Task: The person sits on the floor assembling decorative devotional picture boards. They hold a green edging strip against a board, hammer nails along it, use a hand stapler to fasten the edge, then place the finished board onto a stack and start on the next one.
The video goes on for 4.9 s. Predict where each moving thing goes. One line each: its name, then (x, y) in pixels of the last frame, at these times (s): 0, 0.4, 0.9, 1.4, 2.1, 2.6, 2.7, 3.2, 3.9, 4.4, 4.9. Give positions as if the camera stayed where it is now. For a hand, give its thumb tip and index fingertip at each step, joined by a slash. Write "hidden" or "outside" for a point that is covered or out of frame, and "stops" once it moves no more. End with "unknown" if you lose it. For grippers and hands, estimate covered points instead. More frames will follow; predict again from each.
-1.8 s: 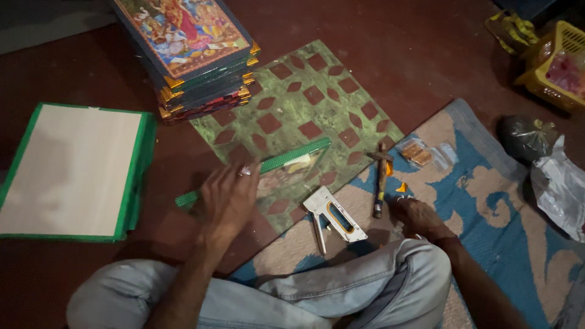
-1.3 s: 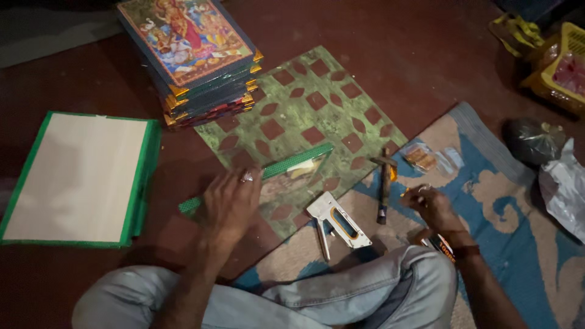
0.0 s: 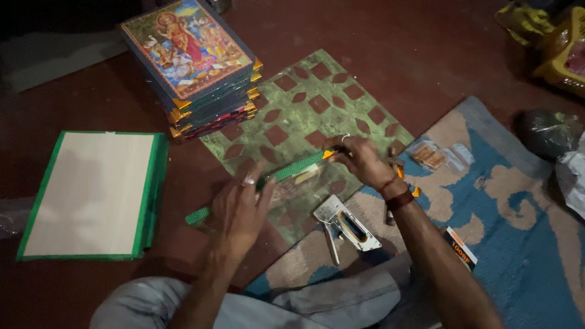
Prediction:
green-edged picture board: (279, 187) (262, 204) (267, 211) (264, 209) (263, 206) (254, 219) (253, 219) (238, 219) (233, 214) stops
white staple gun: (345, 227) (345, 227) (345, 227) (345, 227) (345, 227) (345, 227) (336, 227) (335, 226) (332, 194) (331, 184) (346, 202)
gold corner piece: (328, 154) (338, 159) (342, 168) (339, 163) (337, 161) (324, 164) (320, 162) (306, 162) hidden hidden (297, 161)
left hand: (274, 182)/(264, 164) (336, 158)/(326, 152) (336, 167)/(334, 164) (343, 170)/(335, 160) (339, 168)/(332, 154) (321, 170)/(317, 161) (320, 168)/(314, 160) (304, 168)/(297, 146) (294, 172)/(290, 140) (286, 170)/(283, 127) (294, 172)/(288, 135)
right hand: (331, 160)/(328, 143) (335, 165)/(334, 150) (342, 174)/(341, 160) (336, 159)/(340, 152) (338, 163)/(342, 159) (341, 196)/(346, 195) (339, 239)/(332, 229) (321, 232)/(326, 234) (317, 185)/(347, 213) (307, 178)/(336, 189) (342, 191)/(349, 203)

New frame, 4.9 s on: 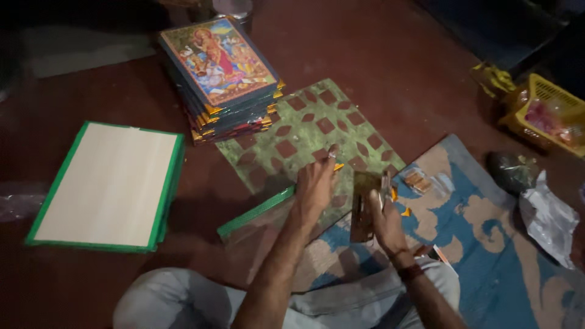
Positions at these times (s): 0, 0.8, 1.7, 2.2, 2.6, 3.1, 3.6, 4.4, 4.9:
green-edged picture board: (278, 208) (294, 205) (357, 166) (319, 163) (309, 155) (305, 155) (307, 154) (309, 150) (305, 157)
white staple gun: (367, 207) (352, 230) (354, 236) (347, 233) (355, 206) (328, 203) (323, 195) (321, 187) (344, 208)
gold corner piece: (338, 166) (354, 165) (322, 150) (288, 173) (284, 180) hidden hidden (278, 183) (280, 185)
left hand: (334, 175)/(334, 145) (349, 170)/(349, 165) (328, 152)/(322, 140) (291, 175)/(283, 159) (289, 182)/(283, 168) (280, 190)/(275, 172) (282, 188)/(276, 171) stops
right hand: (370, 194)/(371, 207) (345, 237)/(353, 233) (349, 252)/(363, 232) (348, 228)/(351, 239) (356, 208)/(350, 213) (310, 201)/(339, 222) (299, 201)/(324, 209) (299, 192)/(328, 201) (341, 203)/(346, 210)

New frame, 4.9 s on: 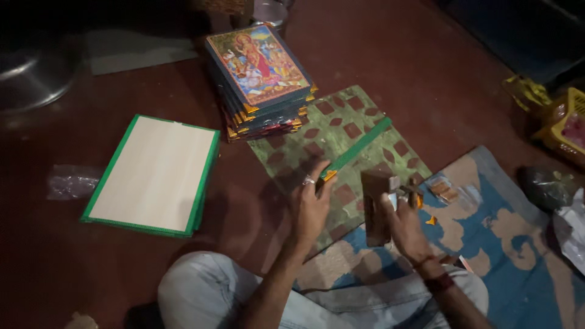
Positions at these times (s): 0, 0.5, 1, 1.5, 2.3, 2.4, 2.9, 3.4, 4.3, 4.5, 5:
green-edged picture board: (355, 151) (370, 143) (373, 149) (366, 158) (343, 187) (345, 188) (349, 187) (330, 192) (326, 206) (328, 213) (325, 220)
white staple gun: (378, 207) (362, 233) (371, 241) stops
gold corner piece: (329, 175) (340, 168) (343, 166) (330, 166) (299, 188) (299, 189) (304, 186) (310, 183) (303, 214) (298, 223) (293, 229)
gold corner piece: (431, 220) (431, 220) (432, 212) (433, 203) (362, 168) (361, 168) (357, 169) (358, 169) (357, 167) (363, 169) (369, 170)
left hand: (333, 180)/(326, 165) (338, 173)/(339, 161) (346, 171)/(345, 162) (336, 171)/(329, 153) (303, 194)/(303, 178) (305, 195)/(304, 179) (361, 194)/(366, 181) (394, 171)/(397, 158) (387, 177)/(387, 160) (385, 179)/(384, 164) (382, 183)/(383, 170)
right hand: (383, 198)/(385, 206) (360, 232)/(371, 229) (439, 195)/(438, 194) (452, 195)/(451, 192) (402, 171)/(398, 154) (397, 172)/(389, 155) (391, 171)/(385, 159) (383, 170)/(385, 158) (387, 173)/(386, 168) (382, 209)/(387, 208) (357, 255)/(379, 238)

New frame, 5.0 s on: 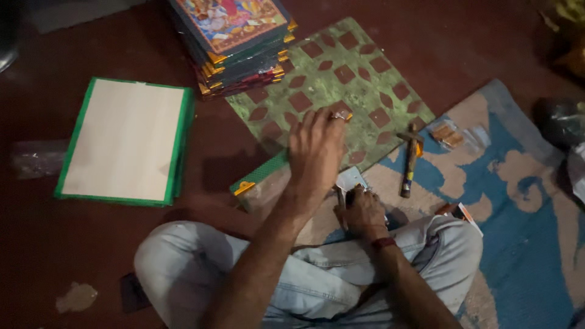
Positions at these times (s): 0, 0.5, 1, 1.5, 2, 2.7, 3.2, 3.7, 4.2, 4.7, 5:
green-edged picture board: (279, 175) (272, 171) (273, 169) (275, 171) (272, 168) (296, 158) (348, 109) (326, 112) (318, 109) (319, 105) (324, 111)
white staple gun: (356, 192) (410, 150) (391, 138) (382, 127) (382, 146) (363, 183) (362, 184) (375, 175) (379, 176) (379, 183) (374, 166)
gold corner piece: (243, 188) (241, 180) (240, 182) (239, 182) (237, 179) (254, 175) hidden hidden hidden hidden hidden
gold corner piece: (348, 116) (336, 109) (336, 109) (336, 110) (336, 110) (359, 110) (304, 110) (291, 134) (289, 137) (292, 144) (298, 151)
left hand: (342, 130)/(342, 114) (332, 125)/(329, 102) (323, 124)/(320, 87) (323, 120)/(319, 70) (335, 118)/(321, 70) (356, 118)/(351, 103) (307, 119)/(296, 103) (295, 142)/(284, 130) (293, 141)/(285, 129) (297, 146)/(288, 133) (302, 155)/(294, 137)
right hand: (331, 207)/(356, 189) (409, 153)/(398, 157) (364, 129)/(393, 158) (363, 125)/(381, 128) (384, 134)/(384, 151) (372, 188)/(383, 180) (379, 191)/(386, 184) (375, 177)/(384, 181) (369, 173)/(381, 175) (364, 176)/(377, 189) (359, 174)/(373, 187)

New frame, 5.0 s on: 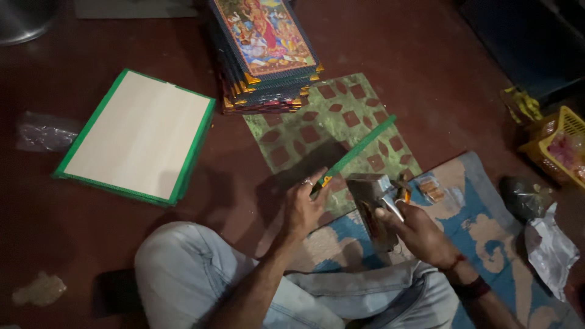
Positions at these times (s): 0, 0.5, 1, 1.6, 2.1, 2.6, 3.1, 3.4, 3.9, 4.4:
green-edged picture board: (356, 151) (361, 154) (362, 154) (359, 152) (364, 146) (367, 162) (356, 161) (356, 160) (354, 171) (343, 174)
white staple gun: (377, 208) (364, 203) (358, 202) (365, 207) (364, 216) (359, 223) (368, 227) stops
gold corner piece: (325, 181) hidden hidden (326, 180) (328, 174) (322, 180) (309, 170) (312, 170) (309, 180) (290, 173)
gold corner piece: (406, 194) (406, 194) (406, 194) (406, 194) (406, 194) (406, 194) (410, 198) (414, 203) (422, 211) (396, 173)
left hand: (329, 185)/(324, 168) (328, 193)/(326, 172) (327, 191)/(326, 171) (330, 184)/(324, 167) (331, 177)/(329, 167) (325, 184)/(327, 176) (313, 175)/(312, 164) (315, 174)/(315, 163) (312, 184)/(311, 173) (295, 178)/(295, 166)
right hand: (382, 212)/(388, 226) (359, 210)/(367, 215) (357, 209)/(371, 214) (366, 204)/(372, 211) (361, 210)/(380, 206) (367, 214)/(373, 220) (425, 200)/(426, 196) (424, 201)/(423, 197) (444, 211)/(438, 210) (431, 176)/(428, 168)

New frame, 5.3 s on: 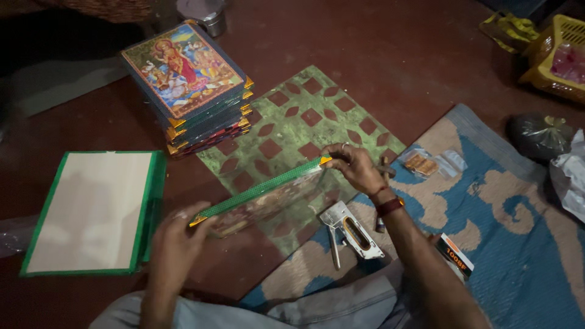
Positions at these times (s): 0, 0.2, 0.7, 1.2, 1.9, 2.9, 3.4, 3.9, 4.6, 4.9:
green-edged picture board: (267, 199) (271, 189) (263, 196) (258, 200) (253, 201) (250, 201) (248, 202) stops
white staple gun: (348, 232) (348, 232) (348, 232) (348, 232) (339, 226) (354, 192) (350, 190) (347, 190) (347, 186) (362, 207)
gold corner piece: (197, 220) (195, 215) (200, 219) (196, 223) (194, 227) (193, 229) (192, 230) stops
left hand: (213, 220)/(204, 205) (265, 199)/(253, 178) (330, 169)/(316, 163) (324, 171)/(311, 168) (314, 170)/(305, 170) (299, 172)/(297, 173) (298, 173)/(296, 176) (295, 174)/(293, 177) (295, 172)/(294, 175) (305, 174)/(296, 176)
right hand: (326, 165)/(324, 154) (327, 162)/(326, 153) (330, 163)/(328, 155) (343, 187)/(344, 189) (315, 255)/(332, 230) (324, 184)/(346, 207) (318, 179)/(345, 204) (310, 179)/(330, 198) (322, 183)/(341, 169) (342, 199)/(358, 211)

